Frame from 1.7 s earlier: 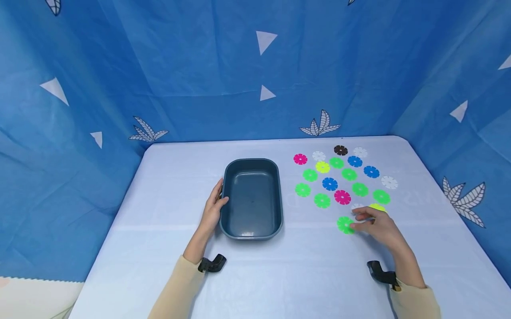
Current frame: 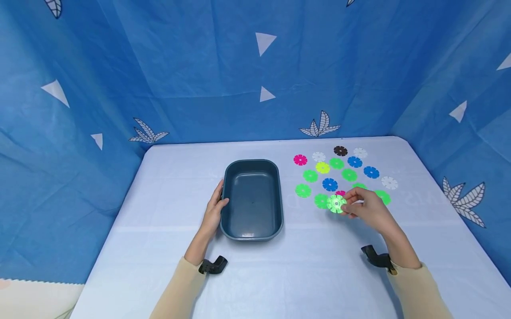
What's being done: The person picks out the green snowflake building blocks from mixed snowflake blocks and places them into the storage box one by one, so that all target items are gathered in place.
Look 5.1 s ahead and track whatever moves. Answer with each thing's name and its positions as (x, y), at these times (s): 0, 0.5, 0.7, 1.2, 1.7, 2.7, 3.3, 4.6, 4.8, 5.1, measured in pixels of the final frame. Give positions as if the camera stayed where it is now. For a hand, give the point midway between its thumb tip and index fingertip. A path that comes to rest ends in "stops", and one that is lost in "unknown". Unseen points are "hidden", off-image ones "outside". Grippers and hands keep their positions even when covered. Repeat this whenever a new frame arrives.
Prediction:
green snowflake block: (336, 204) (282, 175) (267, 176) (250, 179) (246, 182) stops
right hand: (343, 205) (289, 176) (273, 175) (254, 178) (250, 181) (248, 177) (286, 167) (328, 198) (326, 200) (324, 201)

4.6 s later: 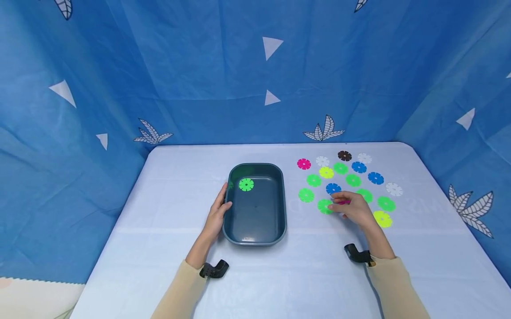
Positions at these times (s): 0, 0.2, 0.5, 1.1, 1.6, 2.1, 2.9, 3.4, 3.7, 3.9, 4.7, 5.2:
green snowflake block: (326, 206) (326, 206) (326, 206) (326, 206) (325, 208) (325, 208) (318, 196) (284, 185) (264, 187) (254, 187) (247, 195) (247, 198)
right hand: (331, 202) (330, 204) (328, 206) (328, 208) (328, 209) (329, 208) (323, 193) (287, 182) (265, 184) (257, 184) (250, 192) (249, 195)

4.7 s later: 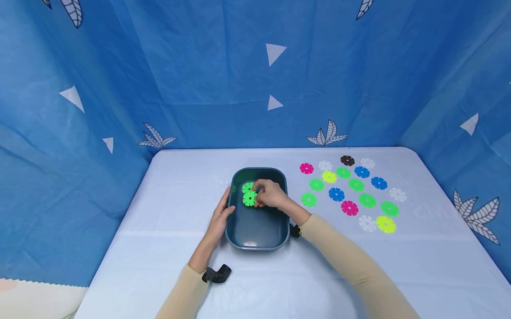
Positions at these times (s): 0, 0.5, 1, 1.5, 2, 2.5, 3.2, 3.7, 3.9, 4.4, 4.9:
right hand: (252, 196) (252, 199) (252, 200) (250, 199) (277, 186) (310, 193) (313, 199) stops

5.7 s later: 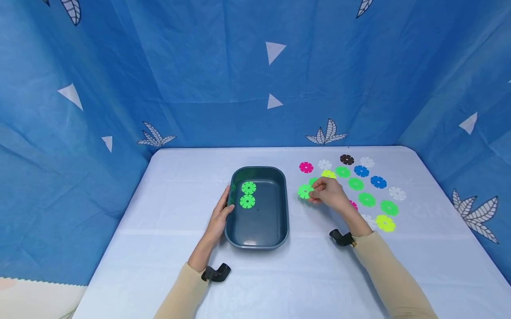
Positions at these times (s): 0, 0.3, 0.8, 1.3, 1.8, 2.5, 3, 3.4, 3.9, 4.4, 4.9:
green snowflake block: (305, 191) (291, 185) (257, 199) (248, 210) (247, 216) stops
right hand: (311, 192) (297, 186) (262, 198) (252, 210) (250, 216) (250, 217) (250, 216) (253, 202) (311, 164) (322, 175) (318, 183)

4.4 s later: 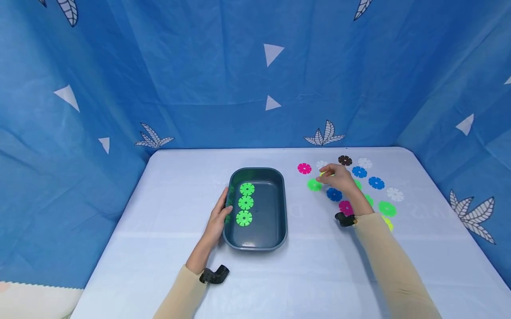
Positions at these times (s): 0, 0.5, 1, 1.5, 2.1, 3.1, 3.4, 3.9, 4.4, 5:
green snowflake block: (315, 184) (315, 184) (315, 185) (314, 184) (313, 182) (259, 201) (248, 217) (244, 234) stops
right hand: (320, 176) (317, 184) (317, 186) (319, 184) (319, 180) (264, 199) (252, 217) (247, 234) stops

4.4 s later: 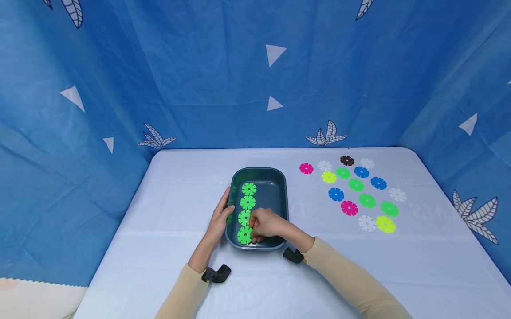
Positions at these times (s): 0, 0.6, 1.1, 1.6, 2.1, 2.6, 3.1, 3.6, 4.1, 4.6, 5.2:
green snowflake block: (390, 209) (390, 209) (390, 209) (390, 209) (390, 209) (390, 209) (390, 209) (390, 208) (390, 206) (391, 205) (356, 194)
right hand: (249, 235) (248, 233) (262, 211) (314, 198) (374, 188) (399, 199) (398, 209) (397, 212) (400, 212) (404, 206) (364, 194)

